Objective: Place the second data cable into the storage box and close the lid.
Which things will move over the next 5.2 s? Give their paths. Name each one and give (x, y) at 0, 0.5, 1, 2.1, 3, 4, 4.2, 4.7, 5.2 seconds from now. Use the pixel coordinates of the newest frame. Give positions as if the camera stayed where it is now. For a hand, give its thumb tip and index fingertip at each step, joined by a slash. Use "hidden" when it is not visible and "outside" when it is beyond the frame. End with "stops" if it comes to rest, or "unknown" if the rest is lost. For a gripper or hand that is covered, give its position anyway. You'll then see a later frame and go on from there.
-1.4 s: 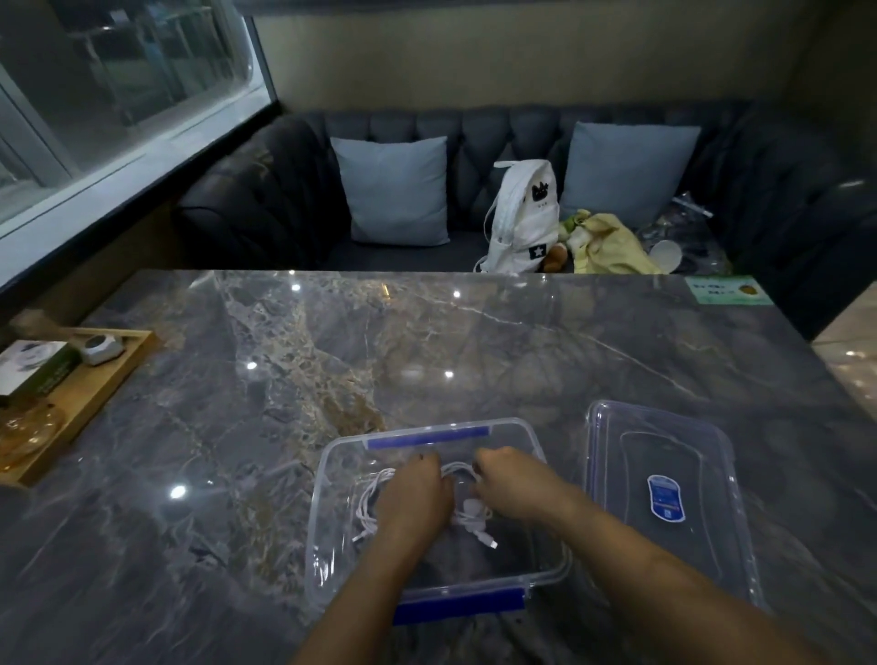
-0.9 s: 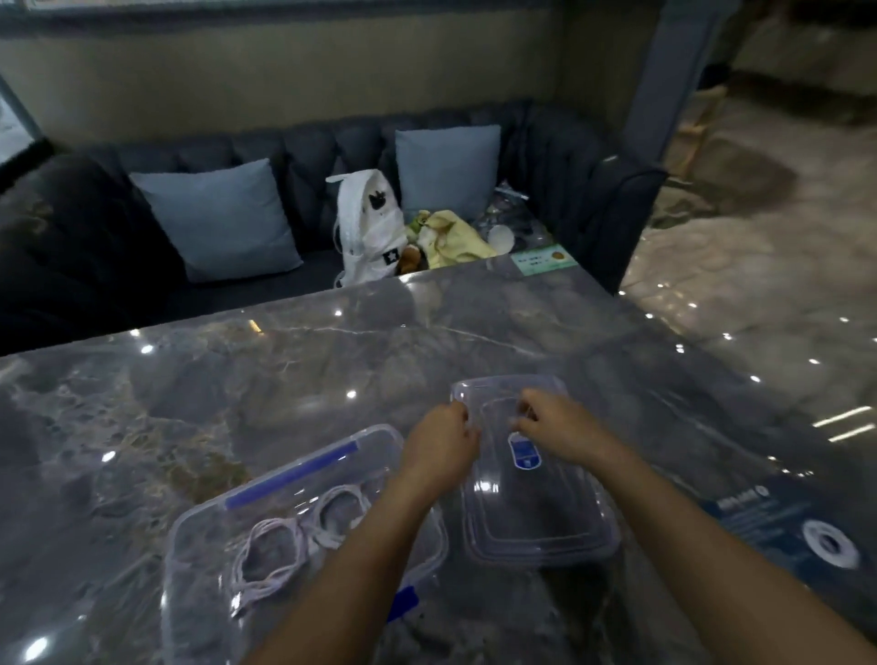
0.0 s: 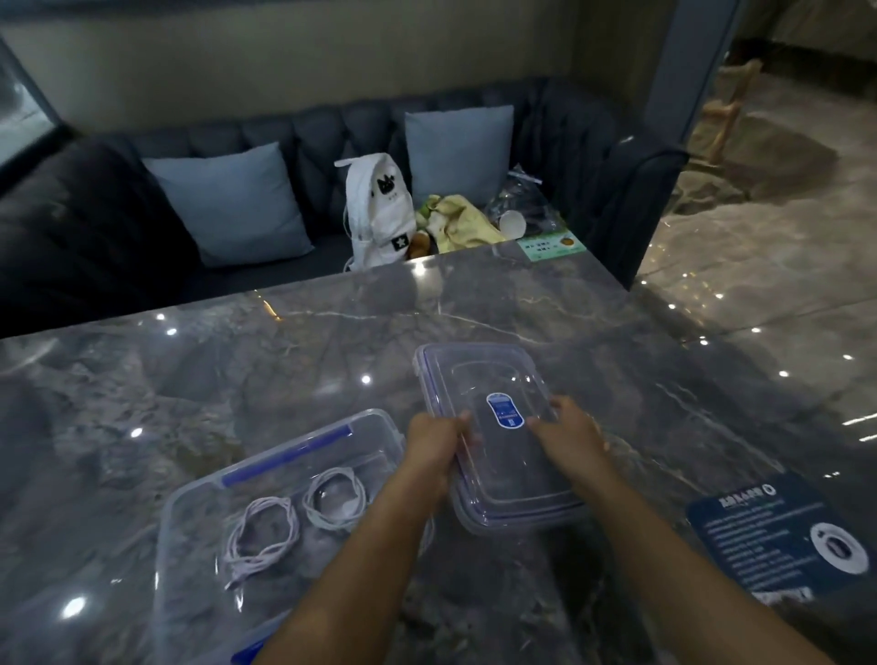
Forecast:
clear plastic lid with blue label: (502, 432) (298, 354) (282, 461) (310, 450) (316, 459) stops
left hand: (469, 419)/(475, 422) (323, 392)/(326, 387) (124, 515)/(162, 552) (200, 485)/(189, 523) (201, 473)/(178, 470) (243, 414)/(255, 424) (245, 414)/(248, 410) (349, 486)/(342, 470) (347, 556)/(357, 479)
right hand: (523, 417)/(544, 399) (391, 338)/(412, 323) (367, 410)/(371, 417) (396, 404)/(386, 402) (391, 396)/(400, 390) (338, 380)/(349, 391) (326, 387)/(327, 382) (300, 407)/(315, 397) (299, 403)/(312, 389)

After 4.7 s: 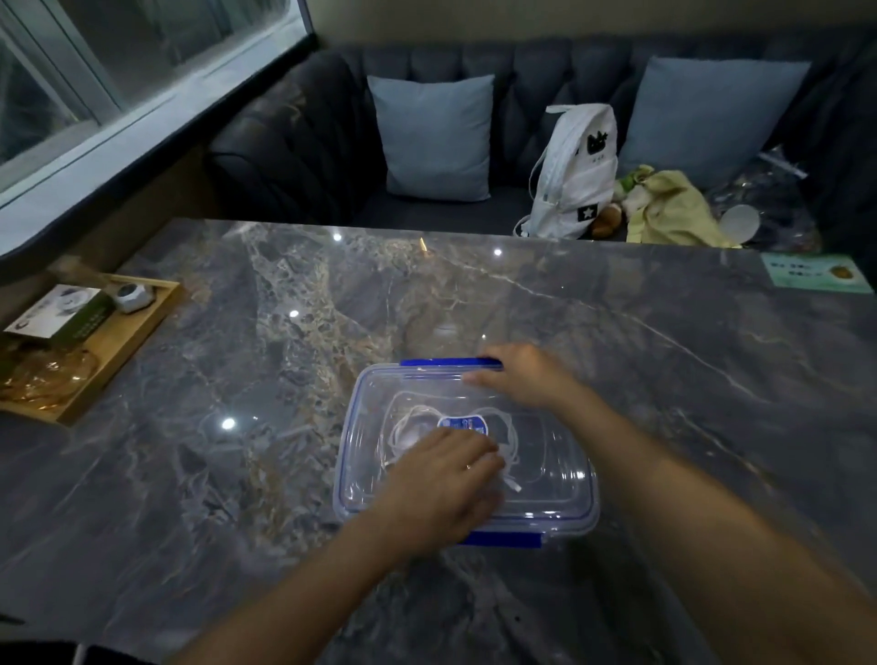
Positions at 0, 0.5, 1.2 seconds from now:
left hand: (497, 486)/(494, 465) (468, 544)/(500, 476) (474, 526)/(508, 473)

